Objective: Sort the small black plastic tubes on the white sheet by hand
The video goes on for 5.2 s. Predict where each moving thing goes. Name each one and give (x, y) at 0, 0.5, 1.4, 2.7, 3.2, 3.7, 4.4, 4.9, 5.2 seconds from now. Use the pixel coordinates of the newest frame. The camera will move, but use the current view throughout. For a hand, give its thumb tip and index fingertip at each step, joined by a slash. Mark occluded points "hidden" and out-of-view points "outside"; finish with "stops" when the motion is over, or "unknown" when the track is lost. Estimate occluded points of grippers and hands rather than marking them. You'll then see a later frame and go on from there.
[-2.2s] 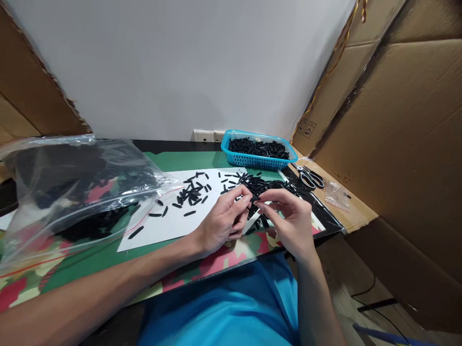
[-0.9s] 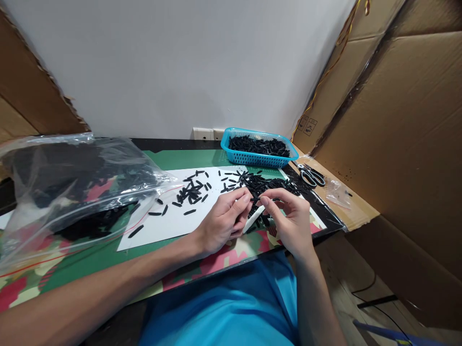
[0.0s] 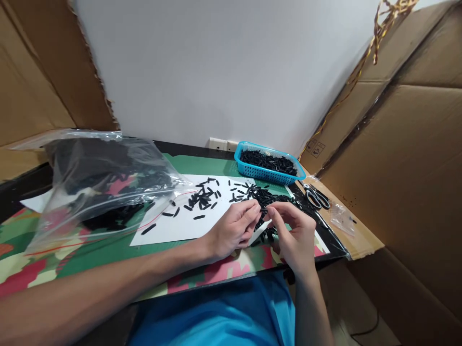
left hand: (265, 205)/(254, 223) (260, 201)/(250, 220) (238, 182)/(234, 190) (264, 203)/(251, 220) (265, 204)/(254, 220) (268, 207)/(254, 223) (267, 205)/(250, 221) (270, 209)/(255, 225) (269, 206)/(253, 223)
right hand: (271, 210)/(266, 213) (281, 164)/(276, 177) (233, 224)/(230, 223) (266, 216)/(260, 219) (268, 215)/(263, 218) (270, 212)/(266, 225) (269, 215)/(264, 217) (269, 215)/(265, 217) (274, 217)/(268, 215)

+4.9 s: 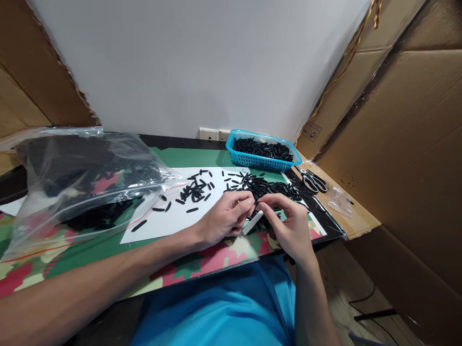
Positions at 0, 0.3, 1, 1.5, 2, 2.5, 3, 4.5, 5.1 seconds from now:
flat white stick tool: (253, 222) (256, 219) (266, 214) (309, 215) (306, 229) (305, 227) (307, 224) (304, 231) (286, 252)
small black plastic tube: (256, 203) (253, 199) (251, 195) (254, 196) (251, 193) (252, 194) (253, 195) (256, 194) (251, 190)
left hand: (262, 198)/(248, 215) (260, 195)/(245, 213) (257, 189)/(242, 207) (258, 193)/(251, 212) (254, 192)/(243, 211) (254, 193)/(245, 211) (255, 195)/(248, 212) (249, 201)/(246, 210) (253, 193)/(244, 211)
right hand: (262, 204)/(258, 206) (268, 205)/(261, 204) (286, 203)/(276, 207) (279, 202)/(282, 204) (269, 208)/(269, 210) (270, 206)/(270, 208) (272, 207)/(271, 208) (266, 205)/(269, 217) (264, 211)/(260, 216)

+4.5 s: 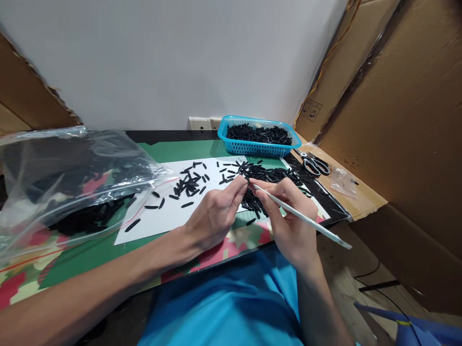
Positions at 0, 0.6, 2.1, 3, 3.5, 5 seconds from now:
flat white stick tool: (303, 218) (284, 242) (281, 266) (264, 213) (258, 212) (258, 212)
small black plastic tube: (249, 183) (243, 179) (251, 194) (247, 188) (251, 191) (252, 195)
left hand: (243, 191)/(241, 201) (245, 182)/(237, 202) (251, 193)/(239, 216) (247, 187)/(239, 210) (251, 191)/(240, 211) (252, 194)/(246, 214)
right hand: (260, 194)/(264, 207) (259, 201)/(253, 206) (259, 201)/(248, 200) (256, 210)/(254, 192) (265, 194)/(259, 191) (258, 199)/(254, 199)

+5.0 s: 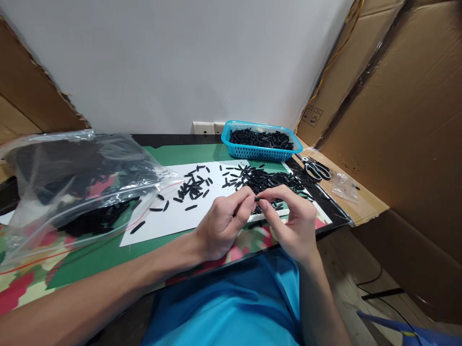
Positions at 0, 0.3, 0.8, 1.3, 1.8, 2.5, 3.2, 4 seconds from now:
handful of small black tubes: hidden hidden hidden hidden hidden (229, 213) (234, 222) hidden
left hand: (256, 198)/(250, 217) (256, 204)/(253, 218) (257, 200)/(247, 221) (258, 203)/(251, 221) (253, 187)/(254, 204) (232, 171)/(249, 175) (256, 190)/(249, 206) (261, 194)/(254, 204)
right hand: (262, 203)/(258, 202) (263, 201)/(259, 201) (264, 195)/(257, 205) (263, 200)/(260, 203) (275, 187)/(270, 176) (228, 224)/(223, 223) (263, 192)/(261, 197) (259, 196)/(257, 197)

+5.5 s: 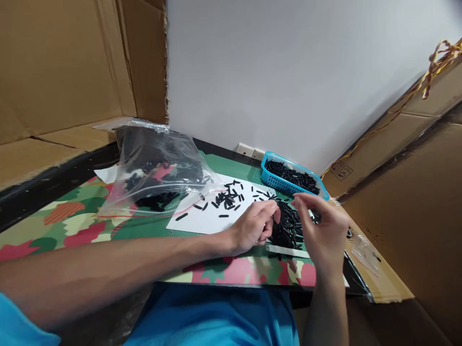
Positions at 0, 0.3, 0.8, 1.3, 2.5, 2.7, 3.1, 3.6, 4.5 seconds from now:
left hand: (281, 204)/(278, 220) (280, 200)/(284, 217) (284, 201)/(285, 219) (297, 218)/(282, 229) (298, 218)/(279, 232) (298, 220)/(280, 234) (298, 221)/(279, 236) (295, 218)/(273, 232) (280, 195)/(286, 215)
right hand: (298, 201)/(293, 198) (272, 234)/(266, 234) (272, 236)/(266, 238) (296, 221)/(291, 220) (298, 219)/(291, 231) (298, 219)/(292, 237) (300, 218)/(293, 240) (289, 224)/(285, 234) (277, 227)/(274, 234)

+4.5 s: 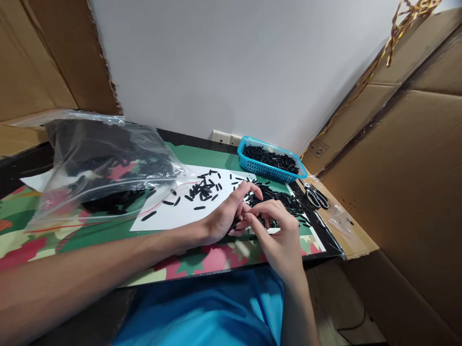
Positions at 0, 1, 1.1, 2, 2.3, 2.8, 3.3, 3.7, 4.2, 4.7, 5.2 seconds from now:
left hand: (250, 181)/(260, 201) (266, 200)/(250, 218) (266, 200)/(249, 217) (268, 204)/(260, 219) (269, 201)/(259, 217) (269, 203)/(257, 222) (270, 202)/(255, 219) (269, 201)/(251, 219) (269, 204)/(259, 219) (268, 207)/(258, 222) (269, 203)/(255, 222)
right hand: (250, 214)/(248, 221) (269, 205)/(269, 209) (282, 201)/(281, 207) (266, 205)/(265, 209) (278, 201)/(275, 204) (272, 205)/(269, 207) (270, 205)/(267, 202) (271, 213)/(272, 212) (269, 207)/(266, 202) (268, 207)/(265, 208) (265, 211)/(264, 207)

